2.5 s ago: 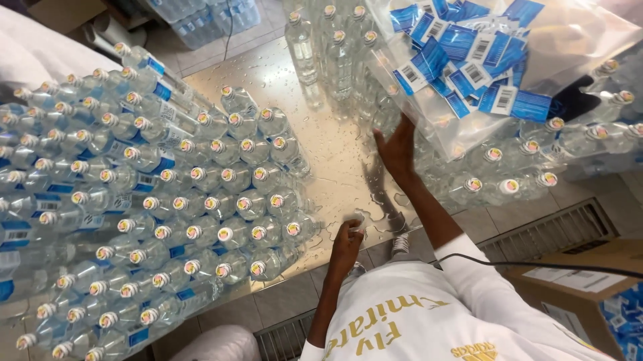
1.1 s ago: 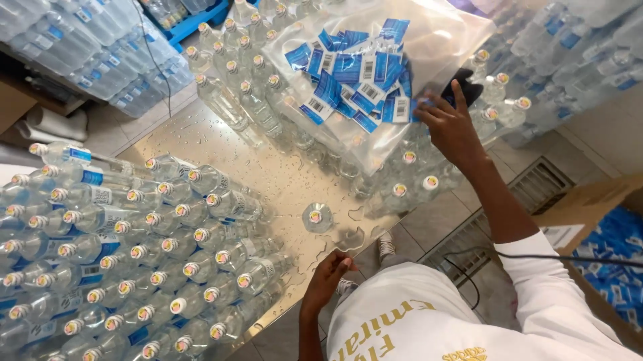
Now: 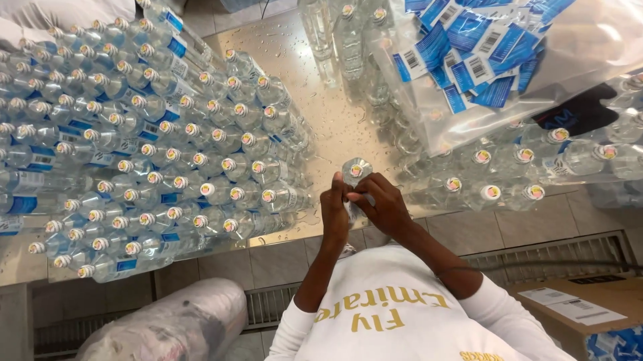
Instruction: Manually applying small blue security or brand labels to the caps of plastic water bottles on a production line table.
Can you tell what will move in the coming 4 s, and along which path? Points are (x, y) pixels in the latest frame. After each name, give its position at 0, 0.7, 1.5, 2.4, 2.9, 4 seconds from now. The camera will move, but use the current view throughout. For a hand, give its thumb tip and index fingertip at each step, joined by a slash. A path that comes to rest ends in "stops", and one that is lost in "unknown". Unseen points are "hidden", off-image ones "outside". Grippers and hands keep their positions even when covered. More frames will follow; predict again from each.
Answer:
blue and white sleeve label: (356, 204) (360, 192) (366, 193) (354, 191) (366, 201) (364, 171)
left hand: (336, 175)/(346, 204) (361, 201)/(343, 170) (370, 208)/(343, 161) (321, 182)/(328, 159) (342, 204)/(356, 167) (362, 151)/(362, 148)
right hand: (350, 194)/(355, 193) (369, 185)/(369, 171) (371, 181)/(373, 176) (379, 179)/(376, 175) (379, 182)/(377, 175) (376, 172)/(380, 163)

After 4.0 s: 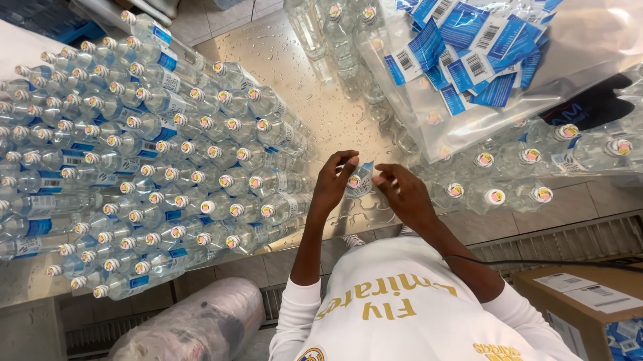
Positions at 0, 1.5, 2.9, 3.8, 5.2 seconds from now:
clear water bottle: (358, 183) (356, 183) (356, 182) (346, 180) (282, 163)
blue and white sleeve label: (362, 178) (358, 193) (357, 193) hidden hidden
left hand: (358, 159)/(358, 154) (342, 184)/(343, 165) (338, 194)/(336, 176) (331, 197)/(330, 197) (330, 228)/(336, 224)
right hand: (374, 180)/(378, 169) (368, 193)/(367, 182) (373, 188)/(370, 169) (348, 199)/(356, 164) (450, 12)/outside

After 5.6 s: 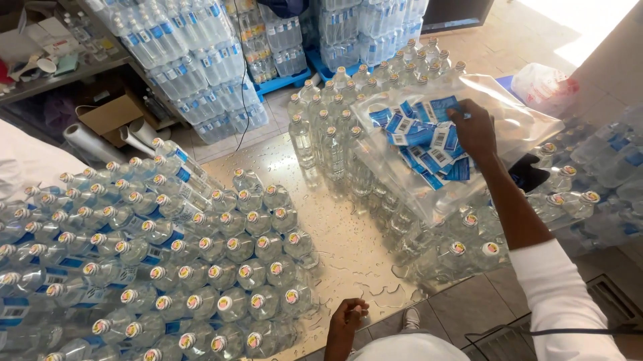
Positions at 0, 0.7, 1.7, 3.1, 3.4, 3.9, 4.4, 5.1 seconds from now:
clear water bottle: (438, 260) (435, 263) (366, 268) stops
blue and white sleeve label: (445, 108) (352, 295) (351, 288) (400, 298) (385, 303) (379, 294) (384, 276) (391, 281)
left hand: (358, 306)/(365, 304) (346, 294)/(344, 288) (336, 294)/(339, 286) (398, 293)/(378, 277) (378, 290)/(364, 288) (374, 272)/(366, 276) (381, 273)/(368, 273) (392, 273)/(390, 271)
right hand: (451, 110)/(451, 110) (445, 254)/(460, 246) (375, 261)/(372, 251) (407, 296)/(403, 280) (388, 294)/(385, 283) (382, 288)/(383, 281) (392, 268)/(386, 261) (405, 268)/(397, 270)

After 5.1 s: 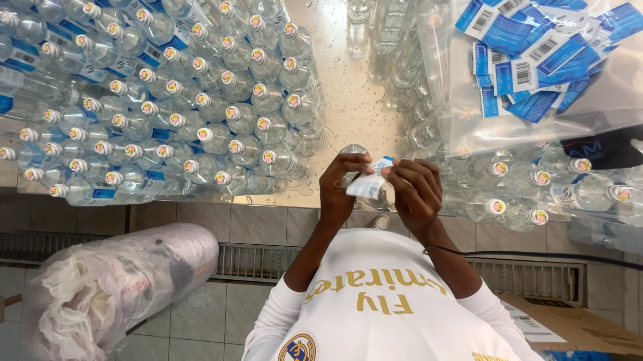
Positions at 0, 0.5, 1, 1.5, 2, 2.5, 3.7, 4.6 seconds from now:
blue and white sleeve label: (369, 180) (374, 190) (367, 171) (375, 184) (371, 184) (368, 184) (356, 187) (375, 202)
left hand: (376, 173)/(373, 171) (359, 178)/(349, 148) (374, 188)/(335, 145) (377, 190)/(353, 157) (371, 187)/(362, 173) (379, 198)/(351, 157) (343, 187)/(341, 157) (371, 220)/(355, 177)
right hand: (390, 175)/(381, 173) (389, 196)/(378, 197) (384, 189)/(390, 161) (381, 192)/(393, 184) (379, 189)/(382, 189) (374, 191)/(383, 186) (376, 186)/(376, 183) (395, 193)/(387, 184)

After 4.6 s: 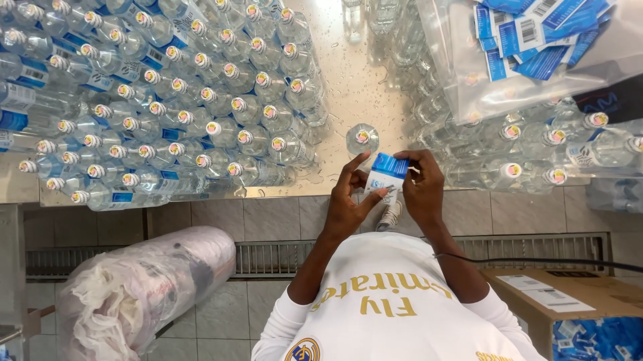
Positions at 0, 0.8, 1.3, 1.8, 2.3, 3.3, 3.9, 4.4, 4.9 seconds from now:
blue and white sleeve label: (387, 176) (367, 157) (357, 145) (357, 138) (361, 140) hidden hidden hidden hidden
left hand: (385, 194)/(365, 154) (360, 165)/(348, 128) (346, 165)/(337, 144) (347, 141)/(346, 121) (348, 133)/(352, 116) (347, 133)/(355, 119) (344, 133)/(355, 120) (341, 134)/(352, 121) (337, 135)/(348, 124)
right hand: (406, 167)/(398, 158) (388, 141)/(376, 136) (370, 127)/(362, 132) (370, 132)/(365, 117) (372, 135)/(364, 120) (372, 149)/(376, 122) (376, 152)/(379, 128) (363, 160)/(377, 128) (363, 161)/(376, 130)

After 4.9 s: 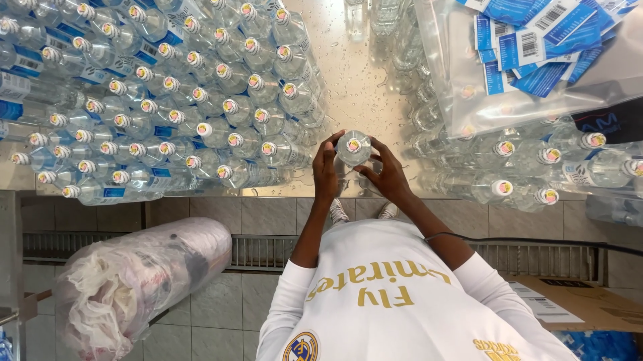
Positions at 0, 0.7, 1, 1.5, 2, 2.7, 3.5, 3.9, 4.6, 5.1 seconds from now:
clear water bottle: (354, 148) (346, 149) (309, 135) (299, 134) stops
clear water bottle: hidden hidden hidden (442, 161) (409, 147) (374, 141) stops
left hand: (329, 143)/(341, 132) (322, 153)/(324, 151) (313, 176)/(310, 173) (346, 183)/(347, 170) (347, 192)/(351, 182) (342, 197)/(344, 186) (323, 209)/(329, 197) (270, 213)/(278, 206) (260, 285)/(266, 275) (292, 309)/(297, 301)
right hand: (355, 169)/(370, 139) (340, 167)/(360, 136) (318, 157)/(324, 120) (450, 149)/(477, 141) (417, 136)/(433, 137) (391, 162)/(398, 138) (368, 254)/(367, 237) (298, 248)/(309, 214) (334, 194)/(369, 175) (434, 347)/(449, 349)

